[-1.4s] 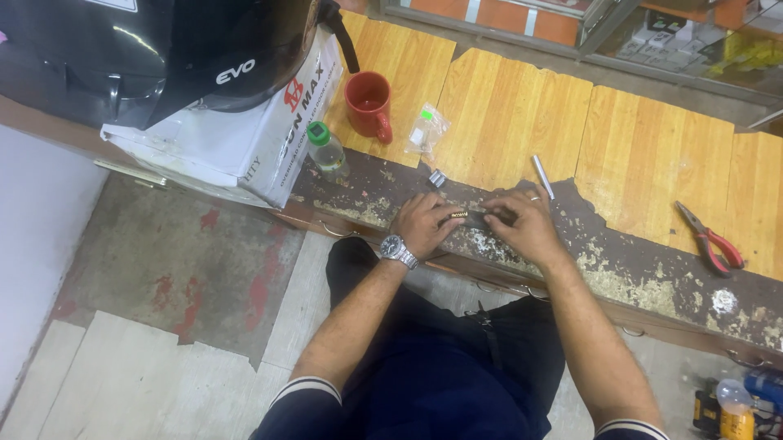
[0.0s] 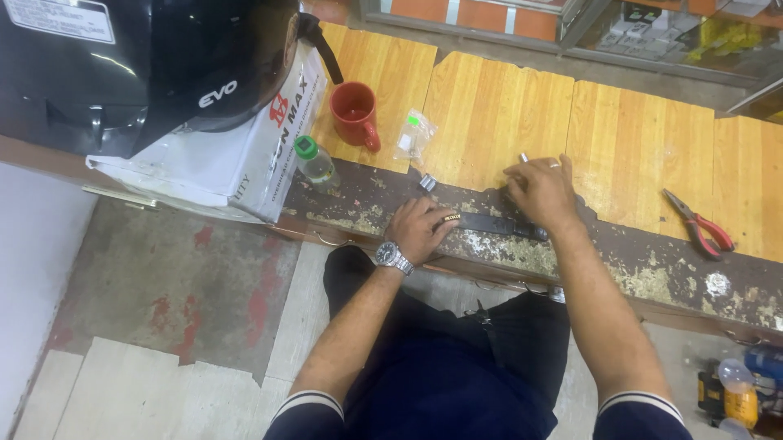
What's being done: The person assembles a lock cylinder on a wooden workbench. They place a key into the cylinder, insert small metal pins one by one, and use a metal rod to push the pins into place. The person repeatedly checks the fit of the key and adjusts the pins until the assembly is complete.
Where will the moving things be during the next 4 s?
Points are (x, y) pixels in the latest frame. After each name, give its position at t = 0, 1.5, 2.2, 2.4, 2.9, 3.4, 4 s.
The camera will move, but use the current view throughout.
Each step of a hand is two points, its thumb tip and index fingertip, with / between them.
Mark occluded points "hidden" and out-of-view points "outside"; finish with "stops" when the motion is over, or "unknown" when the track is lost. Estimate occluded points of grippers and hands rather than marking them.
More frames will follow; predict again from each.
right hand: (508, 185)/(506, 179) (477, 200)/(478, 196) (475, 201)/(477, 194) (477, 201)/(481, 195) (482, 204)/(484, 198) (471, 212)/(472, 204) (479, 208)/(479, 200)

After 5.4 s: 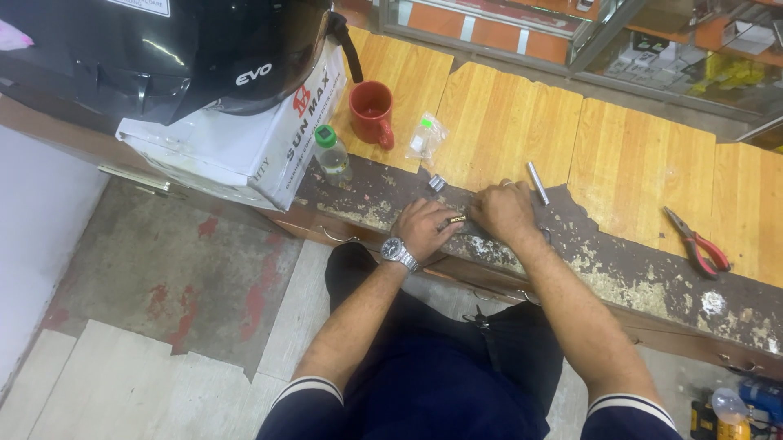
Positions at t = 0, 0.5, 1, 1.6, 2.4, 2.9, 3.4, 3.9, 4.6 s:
right hand: (472, 214)/(481, 214) (491, 204)/(488, 203) (506, 214)/(502, 219) (492, 203)/(496, 201) (509, 192)/(509, 189) (505, 191)/(502, 189) (508, 187)/(505, 182) (501, 191)/(503, 188) (499, 190)/(503, 187)

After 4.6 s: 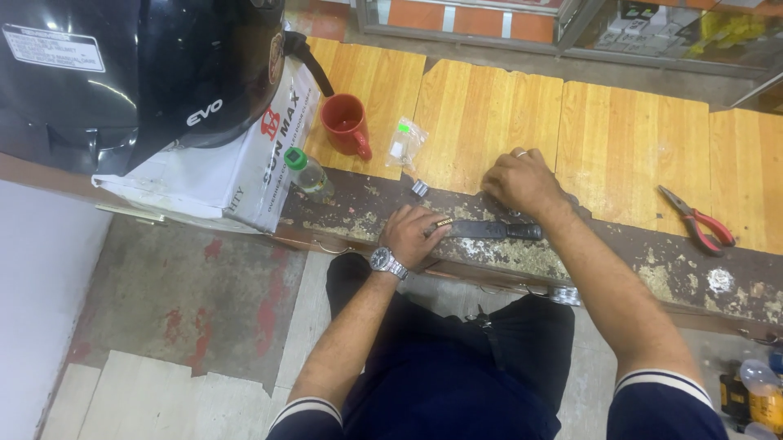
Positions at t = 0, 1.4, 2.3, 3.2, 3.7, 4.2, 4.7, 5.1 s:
small brass lock cylinder plug: (444, 222) (441, 220) (477, 204) (467, 198) stops
tiny metal lock pin: hidden hidden hidden hidden hidden hidden (485, 263) (477, 281)
left hand: (448, 227)/(445, 220) (442, 225)/(440, 219) (479, 214)/(481, 207) (466, 206)/(466, 192) (464, 202)/(465, 197) (468, 208)/(468, 190) (476, 265)/(480, 268) (474, 283)/(476, 283)
right hand: (484, 189)/(488, 185) (543, 199)/(543, 198) (560, 217)/(560, 221) (559, 218)/(559, 220) (559, 217)/(558, 221) (558, 218)/(558, 221) (493, 268)/(495, 266) (483, 287)/(485, 284)

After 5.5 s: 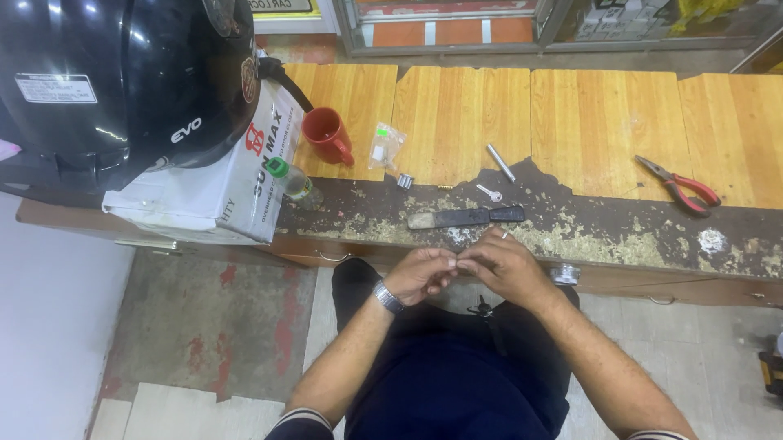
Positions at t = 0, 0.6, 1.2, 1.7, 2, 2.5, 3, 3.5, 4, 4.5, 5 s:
tiny metal lock pin: (458, 259) (459, 262) (458, 266) (461, 267) (465, 264) (466, 266) (462, 270) (461, 275) (458, 275) (460, 274) (463, 270)
right hand: (460, 265)/(461, 261) (459, 268)/(457, 261) (460, 273)/(460, 269) (467, 270)/(465, 267) (467, 267)/(465, 264) (465, 270)/(459, 269) stops

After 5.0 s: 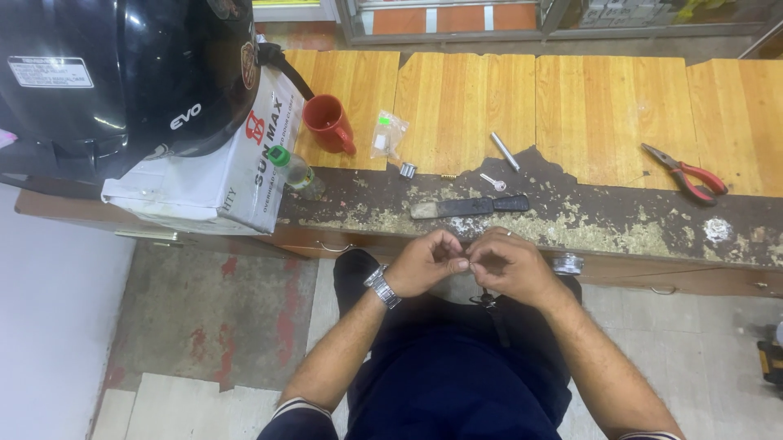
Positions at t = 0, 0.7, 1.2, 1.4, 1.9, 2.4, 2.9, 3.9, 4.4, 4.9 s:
small brass lock cylinder plug: (448, 177) (438, 180) (429, 177) hidden hidden hidden (426, 179) (427, 180) (432, 178) (436, 179)
left hand: (470, 261)/(460, 250) (445, 190)/(446, 176) (444, 189)/(445, 181) (444, 189)/(446, 183) (437, 188)/(442, 185) (436, 188)/(443, 184) (442, 188)/(444, 183) stops
right hand: (469, 266)/(470, 261) (456, 182)/(451, 175) (451, 185)/(447, 179) (450, 188)/(446, 180) (448, 186)/(451, 179) (433, 187)/(440, 183) (444, 181)/(448, 176) (454, 179)/(452, 178) (481, 152)/(475, 147) (457, 165)/(456, 161)

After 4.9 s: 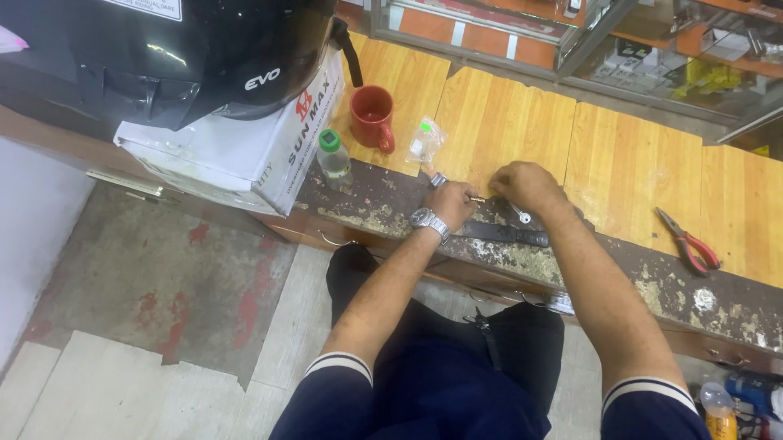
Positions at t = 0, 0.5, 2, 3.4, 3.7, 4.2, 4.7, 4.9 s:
right hand: (493, 188)/(491, 184) (490, 193)/(495, 192) (580, 233)/(576, 237) (546, 218)/(545, 214) (494, 188)/(496, 185) (549, 186)/(548, 181) (620, 253)/(616, 244) (607, 253)/(603, 243)

